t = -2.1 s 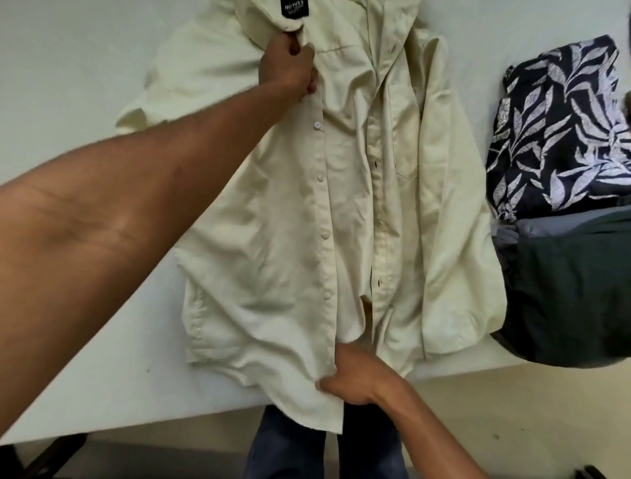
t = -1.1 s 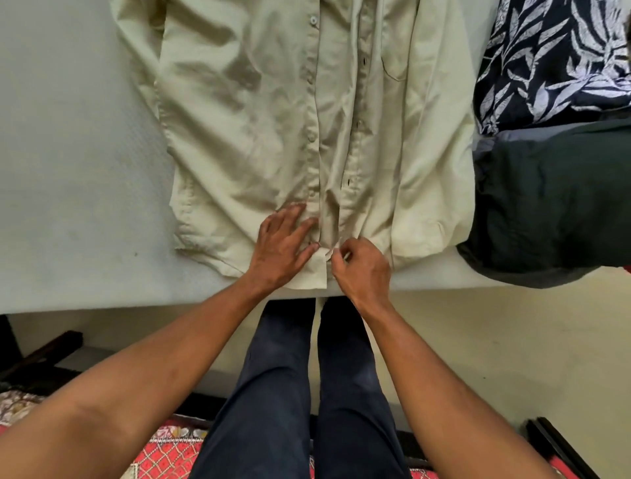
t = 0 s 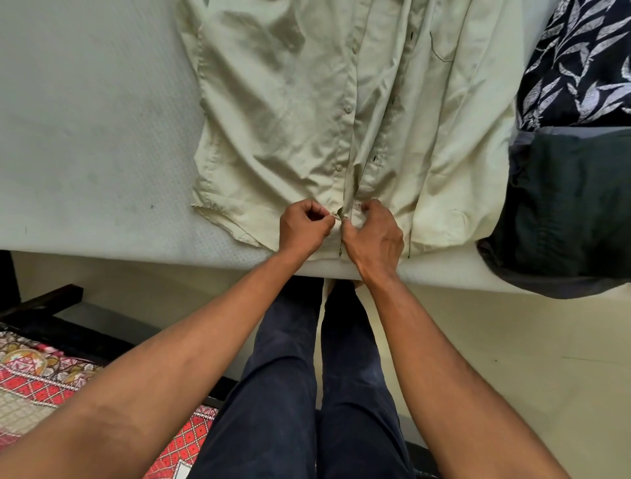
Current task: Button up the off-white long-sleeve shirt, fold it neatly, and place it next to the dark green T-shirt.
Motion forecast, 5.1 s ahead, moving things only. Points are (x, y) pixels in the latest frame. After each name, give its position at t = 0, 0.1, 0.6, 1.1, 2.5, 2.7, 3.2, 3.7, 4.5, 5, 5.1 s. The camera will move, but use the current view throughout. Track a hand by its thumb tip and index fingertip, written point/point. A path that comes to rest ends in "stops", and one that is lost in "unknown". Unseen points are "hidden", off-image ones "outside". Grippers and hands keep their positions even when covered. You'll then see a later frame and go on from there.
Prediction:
left hand: (331, 220)/(329, 219) (332, 217)/(330, 216) (340, 217)/(340, 217) (341, 219)/(341, 217) (344, 209)/(344, 209) (345, 209)/(342, 208) (338, 207)/(336, 207) (332, 204)/(333, 205) stops
right hand: (346, 214)/(366, 206) (352, 213)/(366, 207) (364, 231)/(363, 221) (343, 228)/(343, 221) (345, 215)/(346, 214) (344, 217)/(345, 214) (348, 206)/(343, 213) (339, 210)/(340, 208) stops

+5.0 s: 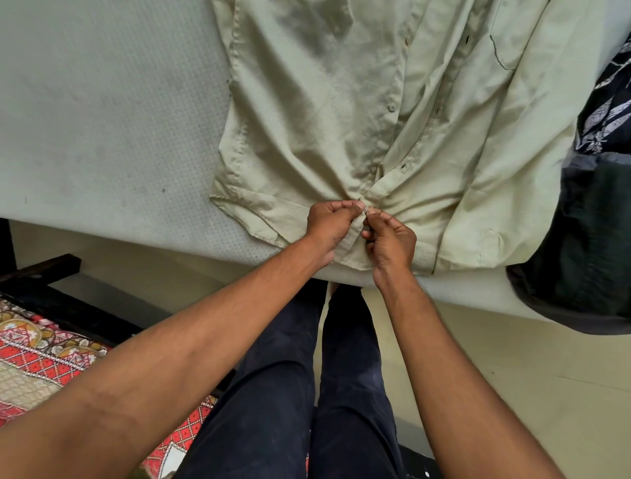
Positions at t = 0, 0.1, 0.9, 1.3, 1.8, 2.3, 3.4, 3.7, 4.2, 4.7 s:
off-white long-sleeve shirt: (404, 55) (405, 55) (405, 55) (405, 56) (406, 71) stops
left hand: (364, 209)/(365, 208) (363, 208)/(365, 207) (359, 211)/(364, 211) (364, 211)/(366, 214) (369, 223)/(363, 220) (369, 188)/(374, 177) (376, 180)/(376, 170) (374, 177)/(375, 166) (373, 172)/(376, 164) (381, 167)/(382, 173)
right hand: (363, 219)/(365, 212) (364, 218)/(366, 211) (365, 206)/(366, 211) (369, 222)/(370, 218) (392, 192)/(395, 197) (383, 207)/(392, 198) (382, 186)/(383, 176) (382, 182)/(383, 171) (378, 181)/(382, 171) (381, 181)/(371, 177)

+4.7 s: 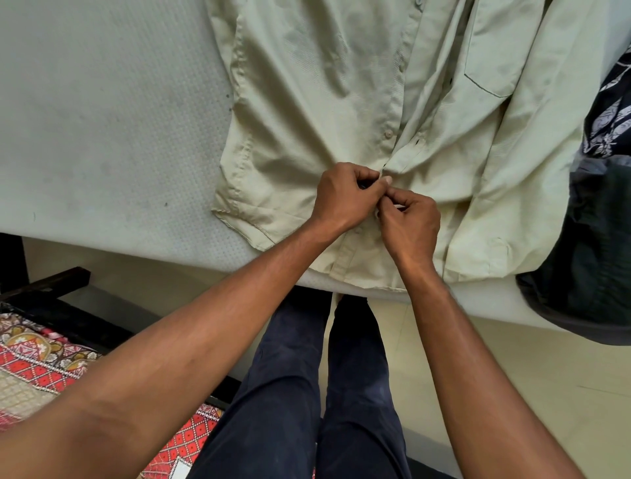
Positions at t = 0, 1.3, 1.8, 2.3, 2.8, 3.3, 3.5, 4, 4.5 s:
off-white long-sleeve shirt: (400, 81) (405, 76) (396, 98) (399, 96) (398, 96) (401, 84) stops
left hand: (382, 176)/(383, 182) (374, 181)/(381, 180) (370, 202)/(375, 199) (385, 139)/(380, 126) (388, 143)/(385, 143) (375, 137)/(375, 135) (381, 136)/(378, 133) (396, 133)/(395, 133) (401, 135)/(401, 135)
right hand: (382, 190)/(372, 187) (384, 184)/(380, 191) (387, 213)/(383, 212) (392, 163)/(405, 155) (402, 158)/(404, 156) (406, 145)/(408, 141) (397, 137)/(400, 130) (403, 139)/(407, 130) (410, 144)/(408, 132)

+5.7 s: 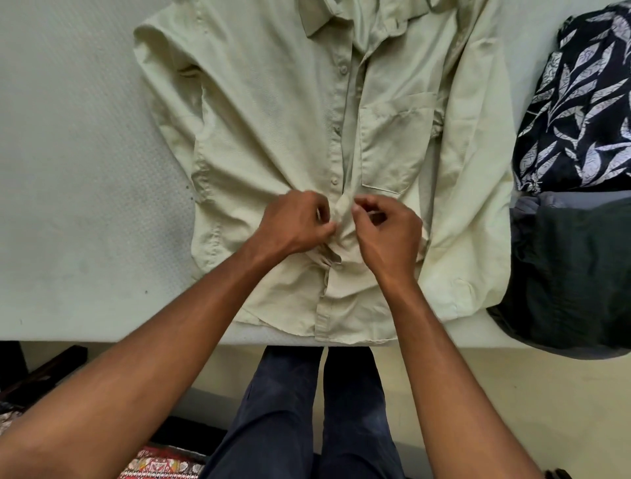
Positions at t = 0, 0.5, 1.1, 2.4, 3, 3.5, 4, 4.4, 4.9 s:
left hand: (336, 219)/(324, 222) (340, 177)/(339, 171) (338, 179)/(336, 177) (333, 174)/(336, 170) (334, 172)/(336, 168) (333, 165)/(335, 168) (332, 174)/(330, 167) (334, 173)/(335, 180) (333, 179)/(325, 182)
right hand: (357, 205)/(356, 197) (373, 186)/(380, 172) (356, 188)/(366, 190) (342, 174)/(342, 167) (340, 178)/(335, 172) (338, 174)/(341, 169) (337, 175)/(338, 173) (339, 180)/(341, 179) (351, 160)/(350, 160)

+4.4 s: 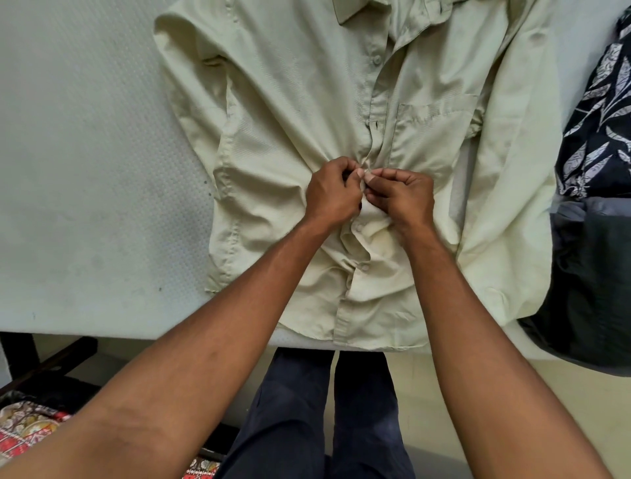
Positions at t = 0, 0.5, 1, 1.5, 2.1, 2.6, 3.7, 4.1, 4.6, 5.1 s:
left hand: (361, 171)/(361, 179) (360, 178)/(351, 180) (354, 121)/(363, 107) (368, 125)/(367, 126) (364, 125)/(365, 124) (364, 123)/(366, 122) (359, 121)/(363, 124) (361, 124)/(372, 112) (355, 128)/(356, 120) (360, 127)/(361, 121)
right hand: (366, 179)/(369, 177) (381, 158)/(380, 158) (379, 129)/(375, 145) (378, 129)/(378, 128) (370, 131)/(374, 127) (370, 129)/(374, 125) (370, 125)/(369, 123) (368, 124)/(363, 130) (369, 122)/(365, 124) (377, 126)/(370, 135)

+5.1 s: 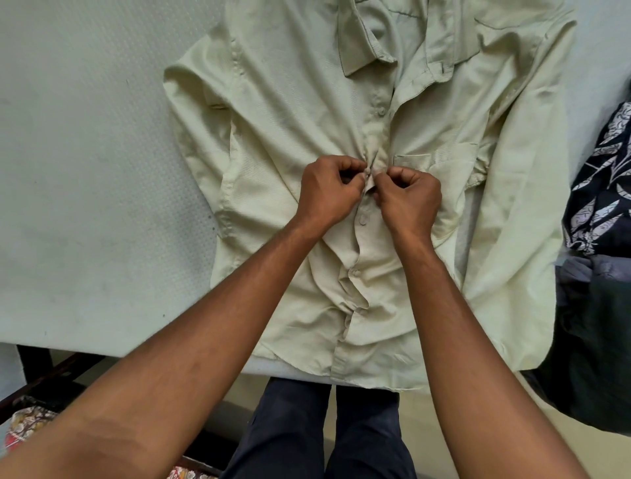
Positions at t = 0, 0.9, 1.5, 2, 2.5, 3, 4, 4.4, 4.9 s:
left hand: (363, 172)/(364, 165) (366, 168)/(367, 167) (368, 165)/(368, 166) (364, 169)/(370, 168) (362, 164)/(365, 170) (369, 163)/(358, 166) (380, 119)/(379, 116) (379, 116)/(378, 112) (381, 115)/(382, 111)
right hand: (379, 172)/(373, 181) (373, 174)/(376, 170) (371, 176)/(376, 167) (371, 175)/(374, 170) (368, 174)/(368, 174) (387, 151)/(390, 165) (392, 126)/(400, 135) (385, 120)/(384, 123) (385, 129)/(386, 119)

